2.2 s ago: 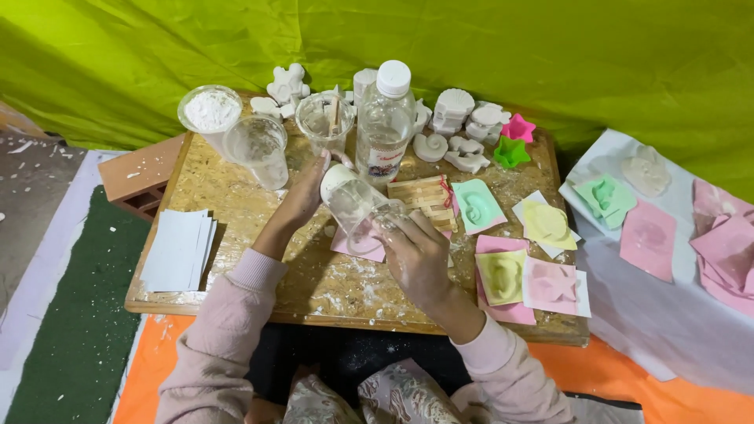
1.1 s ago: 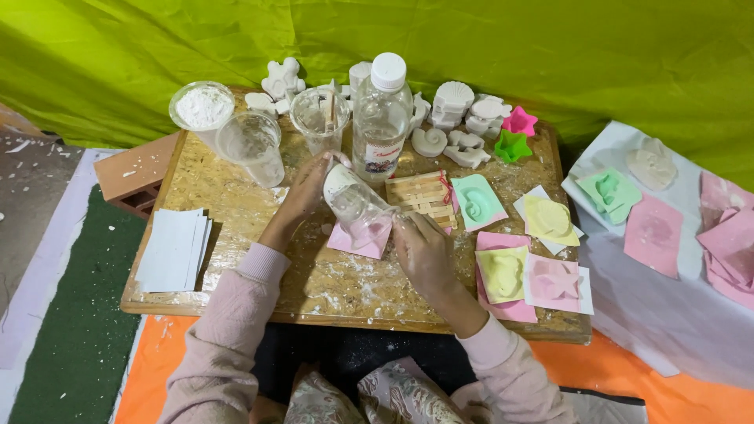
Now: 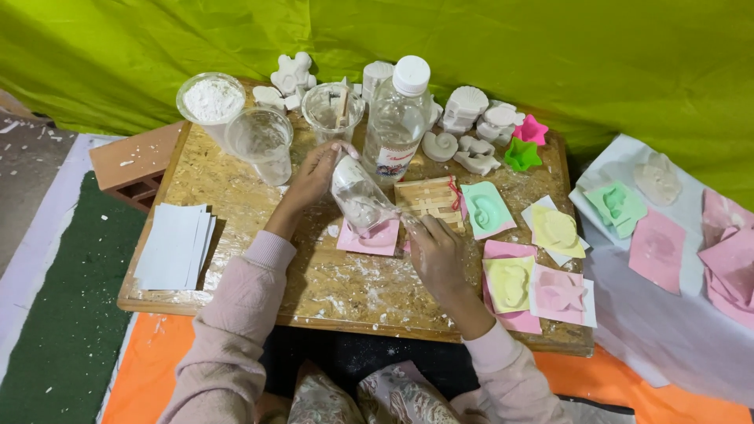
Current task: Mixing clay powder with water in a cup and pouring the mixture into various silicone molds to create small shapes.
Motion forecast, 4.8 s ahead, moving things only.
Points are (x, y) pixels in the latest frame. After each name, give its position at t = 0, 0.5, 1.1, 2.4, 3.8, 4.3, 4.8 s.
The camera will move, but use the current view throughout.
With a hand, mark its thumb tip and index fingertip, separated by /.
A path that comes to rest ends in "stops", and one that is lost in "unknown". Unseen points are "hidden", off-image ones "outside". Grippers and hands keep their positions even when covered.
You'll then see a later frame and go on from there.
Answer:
clear plastic mixing cup: (360, 194) (357, 196) (358, 197) (350, 195) (346, 194) (346, 195) (343, 183)
small clay-coated spoon: (391, 212) (407, 233) (398, 217) (415, 225) (407, 228) (420, 222) (368, 209)
left hand: (335, 147)/(356, 158) (329, 143)/(351, 151) (328, 144)/(351, 151) (313, 143)/(340, 151) (306, 141)/(332, 151) (303, 152)/(330, 161) (299, 142)/(330, 149)
right hand: (411, 227)/(406, 227) (430, 245)/(427, 248) (407, 233)/(411, 240) (442, 229)/(444, 243) (427, 235)/(432, 237) (453, 228)/(454, 242) (377, 215)/(373, 220)

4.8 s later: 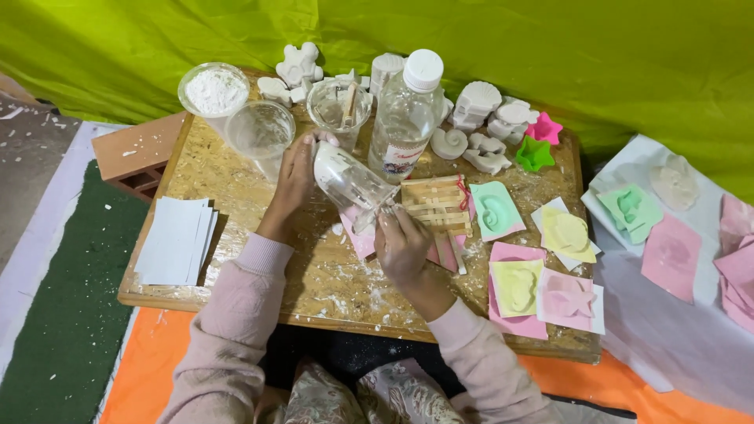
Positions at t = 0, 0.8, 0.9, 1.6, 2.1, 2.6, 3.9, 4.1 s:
clear plastic mixing cup: (350, 180) (359, 191) (361, 193) (360, 194) (362, 197) (357, 193) stops
small clay-coated spoon: (375, 207) (391, 211) (392, 213) (404, 211) (414, 224) (417, 231) (420, 229) (415, 234)
left hand: (305, 137)/(336, 145) (317, 140)/(345, 149) (315, 143)/(342, 153) (320, 138)/(347, 150) (327, 139)/(354, 149) (317, 137)/(344, 148) stops
right hand: (384, 214)/(379, 219) (404, 217)/(402, 224) (406, 220)/(401, 226) (429, 223)/(422, 224) (445, 238)/(436, 238) (448, 239)/(435, 242) (452, 240)/(445, 245) (444, 239)/(438, 245)

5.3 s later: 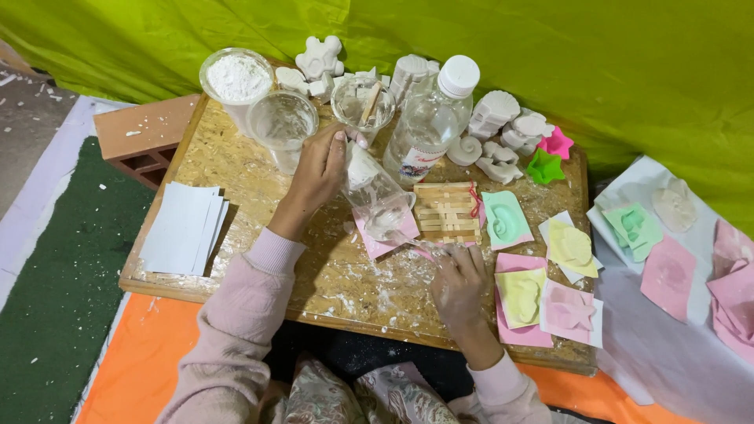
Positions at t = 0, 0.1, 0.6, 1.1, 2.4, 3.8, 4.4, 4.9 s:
small clay-coated spoon: (419, 245) (421, 242) (431, 230) (431, 231) (430, 221) (398, 204) (395, 209) (400, 211)
left hand: (338, 129)/(361, 142) (338, 128)/(362, 142) (338, 130)/(361, 143) (338, 129)/(363, 141) (332, 125)/(365, 138) (355, 144)/(372, 157) (352, 145)/(370, 160) (352, 143)/(362, 172)
right hand: (444, 255)/(438, 260) (447, 250)/(441, 257) (462, 242)/(457, 248) (464, 239)/(458, 246) (463, 243)/(458, 251) (412, 206)/(411, 217) (406, 220)/(404, 228) (420, 206)/(421, 220)

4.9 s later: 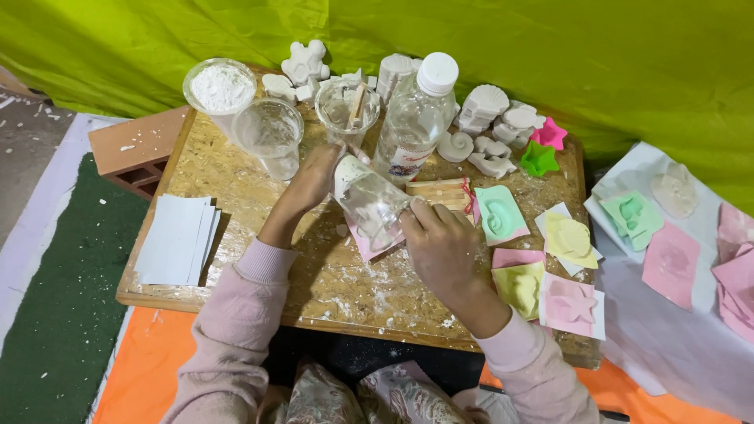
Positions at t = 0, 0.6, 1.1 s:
small clay-coated spoon: (390, 213) (401, 221) (410, 219)
left hand: (341, 147)/(354, 175) (338, 153)/(351, 172) (346, 134)/(354, 158)
right hand: (410, 207)/(412, 221) (416, 222)/(413, 236) (441, 228)/(433, 239)

